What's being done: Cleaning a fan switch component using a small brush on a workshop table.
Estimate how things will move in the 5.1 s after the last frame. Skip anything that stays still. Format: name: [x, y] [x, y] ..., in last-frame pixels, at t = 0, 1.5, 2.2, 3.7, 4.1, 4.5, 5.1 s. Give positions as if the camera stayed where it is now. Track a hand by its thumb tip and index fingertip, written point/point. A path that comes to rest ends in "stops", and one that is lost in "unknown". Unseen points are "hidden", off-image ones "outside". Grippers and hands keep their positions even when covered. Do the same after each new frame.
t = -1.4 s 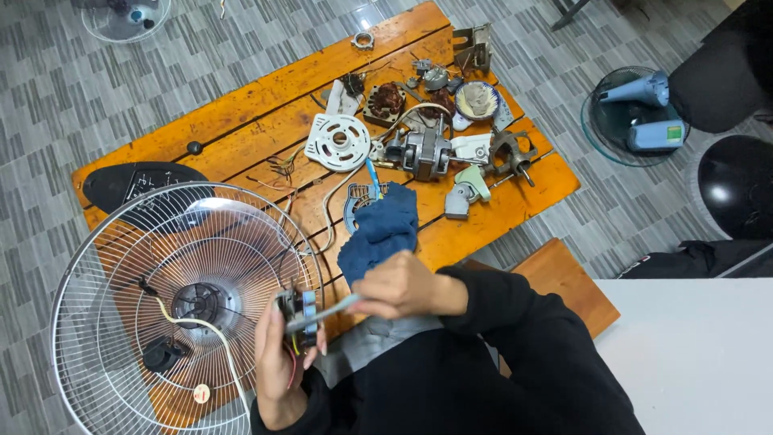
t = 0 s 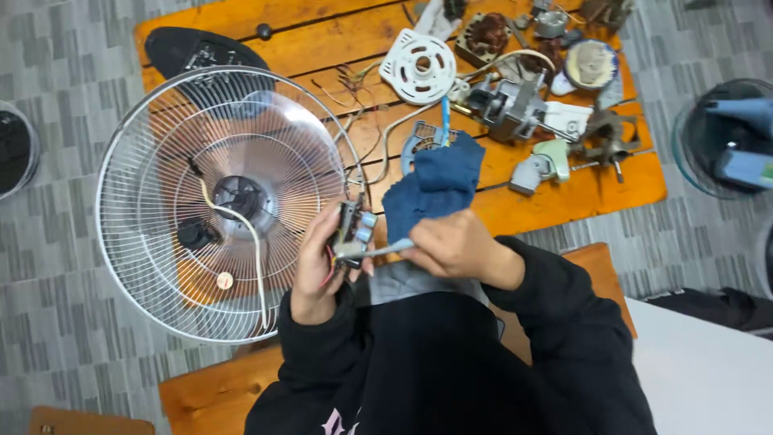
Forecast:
fan switch with blue push buttons: [353, 234] [354, 244] [352, 248] [328, 249] [338, 247] [335, 253] [325, 261]
small gray toothbrush: [389, 249] [401, 243] [400, 236] [418, 224] [397, 242] [391, 251] [398, 239]
left hand: [331, 214]/[359, 198] [321, 214]/[373, 218] [321, 215]/[369, 222] [338, 244]/[352, 231] [322, 206]/[367, 219] [335, 212]/[385, 216] [326, 200]/[371, 239]
right hand: [402, 255]/[419, 245] [412, 247]/[434, 246] [412, 242]/[437, 245] [431, 232]/[439, 236] [407, 249]/[415, 247] [400, 256]/[413, 252] [409, 246]/[433, 245]

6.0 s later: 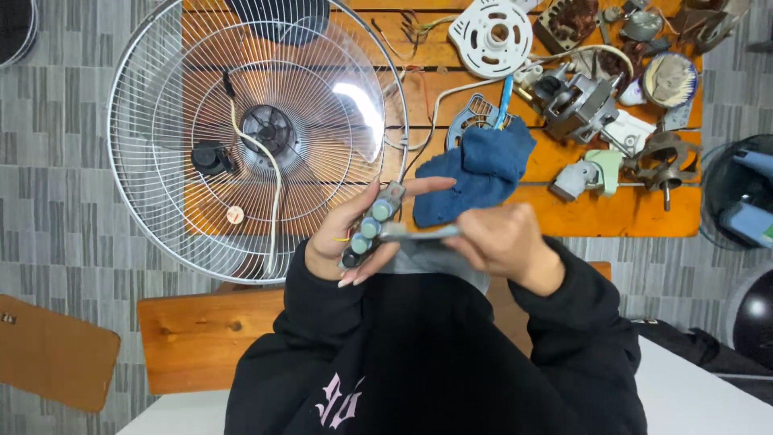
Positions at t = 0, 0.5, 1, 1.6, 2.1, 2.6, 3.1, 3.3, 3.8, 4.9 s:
fan switch with blue push buttons: [372, 225] [370, 223] [374, 220] [382, 235] [394, 213] [383, 192] [393, 198] [392, 189] [391, 194] [394, 173]
small gray toothbrush: [434, 233] [465, 222] [436, 232] [442, 215] [461, 202] [446, 201] [449, 202] [446, 222] [447, 212] [433, 198]
left hand: [373, 156]/[409, 243] [371, 160]/[428, 231] [374, 160]/[423, 222] [381, 160]/[379, 241] [400, 181]/[409, 191] [369, 154]/[387, 177] [382, 159]/[406, 178] [372, 149]/[398, 159] [375, 166]/[394, 171] [376, 165]/[372, 152]
right hand: [449, 237]/[472, 240] [479, 233]/[480, 228] [448, 239]/[464, 241] [452, 223]/[466, 227] [474, 212]/[477, 219] [463, 213]/[469, 217] [467, 214]/[474, 217] [465, 229]/[475, 235] [460, 225]/[480, 233] [440, 210]/[449, 218]

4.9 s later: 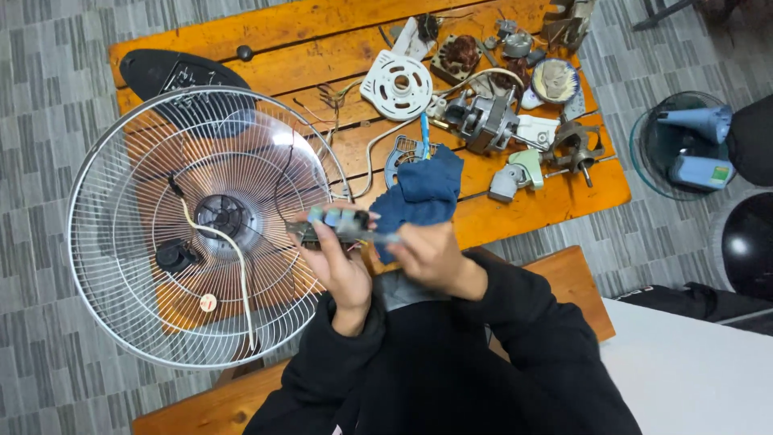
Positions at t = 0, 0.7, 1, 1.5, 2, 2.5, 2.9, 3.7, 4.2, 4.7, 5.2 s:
fan switch with blue push buttons: [335, 226] [339, 216] [334, 212] [335, 211] [341, 218] [343, 226] [340, 227] [359, 235] [351, 238] [345, 235] [346, 232]
small gray toothbrush: [383, 237] [381, 231] [380, 230] [389, 215] [388, 226] [400, 228] [383, 245] [396, 246] [386, 247] [389, 239] [381, 252]
left hand: [316, 223]/[311, 213] [324, 212]/[328, 202] [308, 215]/[324, 195] [308, 220]/[334, 193] [311, 235]/[331, 198] [306, 223]/[341, 207] [304, 216]/[345, 208] [344, 215]/[388, 202] [323, 213]/[367, 195] [326, 208]/[357, 196] [325, 204]/[355, 205]
right hand: [391, 245]/[404, 250] [392, 235]/[404, 239] [390, 236]/[404, 242] [398, 222]/[407, 230] [400, 236]/[412, 240] [411, 234]/[424, 240] [397, 247]/[413, 251] [409, 252]/[415, 242] [403, 250]/[420, 244] [402, 245]/[428, 248] [391, 257]/[419, 260]

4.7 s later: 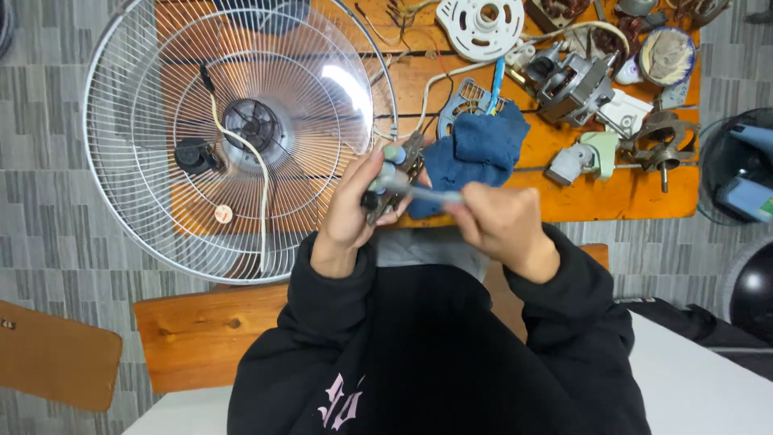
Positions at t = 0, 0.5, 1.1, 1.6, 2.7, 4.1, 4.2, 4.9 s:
fan switch with blue push buttons: [394, 179] [398, 176] [402, 187] [397, 178] [387, 158] [375, 173] [381, 175] [387, 183]
small gray toothbrush: [436, 195] [422, 207] [445, 176] [421, 201] [418, 208] [426, 208] [444, 192] [448, 185]
left hand: [381, 143]/[418, 138] [383, 138]/[415, 147] [399, 149]/[423, 167] [380, 148]/[419, 140] [357, 142]/[387, 116] [358, 161]/[384, 130] [365, 161]/[397, 134] [375, 167]/[402, 144]
right hand: [450, 205]/[476, 216] [433, 214]/[461, 225] [457, 191]/[469, 201] [429, 210]/[453, 221] [433, 218]/[456, 227] [438, 219]/[457, 228] [454, 206]/[470, 212] [460, 199]/[474, 206]

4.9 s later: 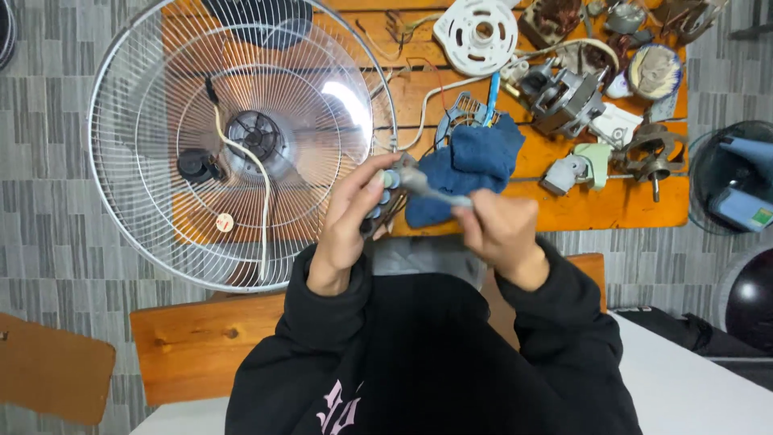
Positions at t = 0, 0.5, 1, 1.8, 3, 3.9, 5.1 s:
small gray toothbrush: [447, 197] [445, 200] [439, 208] [441, 211] [426, 226] [427, 225] [434, 212]
left hand: [377, 181]/[403, 158] [376, 175]/[403, 153] [373, 189]/[397, 165] [378, 178]/[404, 157] [344, 180]/[410, 157] [346, 187]/[404, 154] [379, 165]/[399, 142]
right hand: [460, 211]/[473, 217] [456, 215]/[473, 220] [450, 220]/[468, 225] [453, 222]/[472, 223] [436, 235]/[446, 229] [441, 234]/[462, 237] [444, 224]/[445, 214]

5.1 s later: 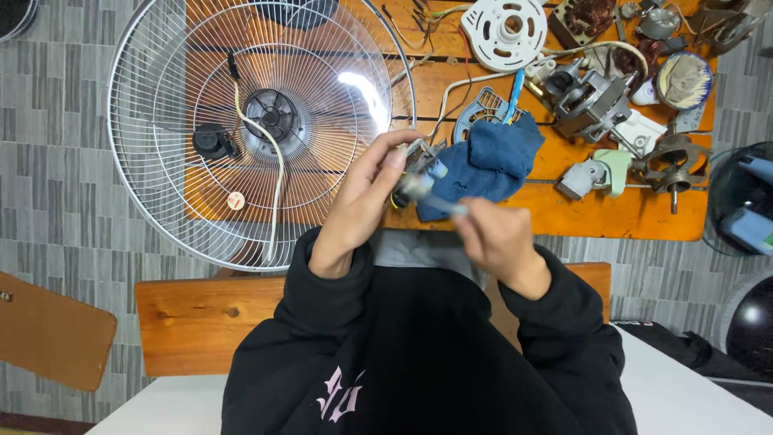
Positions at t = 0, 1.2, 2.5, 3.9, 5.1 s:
fan switch with blue push buttons: [415, 172] [409, 184] [409, 186] [394, 188] [392, 195]
small gray toothbrush: [448, 205] [469, 188] [444, 229] [431, 241] [478, 230]
left hand: [400, 150]/[421, 129] [410, 171]/[428, 153] [417, 167]/[431, 134] [352, 145]/[401, 148] [388, 173]/[416, 159]
right hand: [457, 218]/[459, 209] [482, 207]/[472, 205] [459, 239]/[459, 234] [449, 251]/[454, 249] [483, 247]/[475, 233]

